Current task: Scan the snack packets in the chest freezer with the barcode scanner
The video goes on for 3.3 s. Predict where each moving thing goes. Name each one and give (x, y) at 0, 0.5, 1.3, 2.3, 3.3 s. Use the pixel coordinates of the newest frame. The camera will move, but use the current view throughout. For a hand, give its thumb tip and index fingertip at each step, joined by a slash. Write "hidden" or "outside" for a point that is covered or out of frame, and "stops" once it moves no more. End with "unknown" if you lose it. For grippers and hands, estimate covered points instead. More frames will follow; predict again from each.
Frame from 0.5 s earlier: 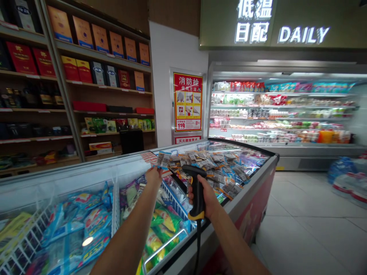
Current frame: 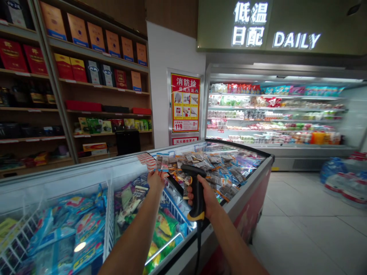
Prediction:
black and yellow barcode scanner: (197, 190) (196, 188) (188, 189) (231, 178) (201, 174)
dark snack packet with blue trim: (162, 164) (165, 161) (166, 161) (193, 155) hidden
left hand: (159, 168)/(155, 170) (162, 165)/(158, 168) (156, 164)/(153, 166) (191, 156)/(191, 150) (189, 174)/(187, 174)
right hand: (197, 175)/(191, 184) (196, 173)/(190, 181) (188, 173)/(183, 180) (231, 167)/(228, 172) (203, 162)/(198, 169)

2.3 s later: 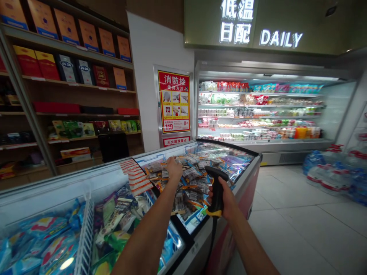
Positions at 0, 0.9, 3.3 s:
black and yellow barcode scanner: (217, 189) (185, 188) (96, 202)
left hand: (178, 163)/(177, 157) (172, 187)/(172, 185) (96, 197)/(102, 196)
right hand: (217, 177)/(214, 183) (187, 174)/(181, 183) (161, 181)/(159, 177)

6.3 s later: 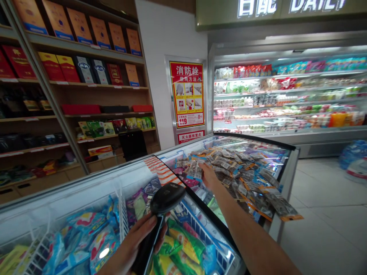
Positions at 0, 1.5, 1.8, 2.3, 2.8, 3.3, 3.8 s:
black and yellow barcode scanner: (156, 222) hidden (144, 212) (147, 211) (151, 211) (148, 210) (143, 211)
blue-edged snack packet with barcode label: hidden hidden (187, 185) (191, 170) stops
right hand: (199, 163)/(198, 162) (193, 168)/(193, 169) (190, 185)/(192, 179) (192, 175)/(191, 171) (189, 178)/(188, 171) (190, 177)/(189, 171) (191, 175)/(190, 169)

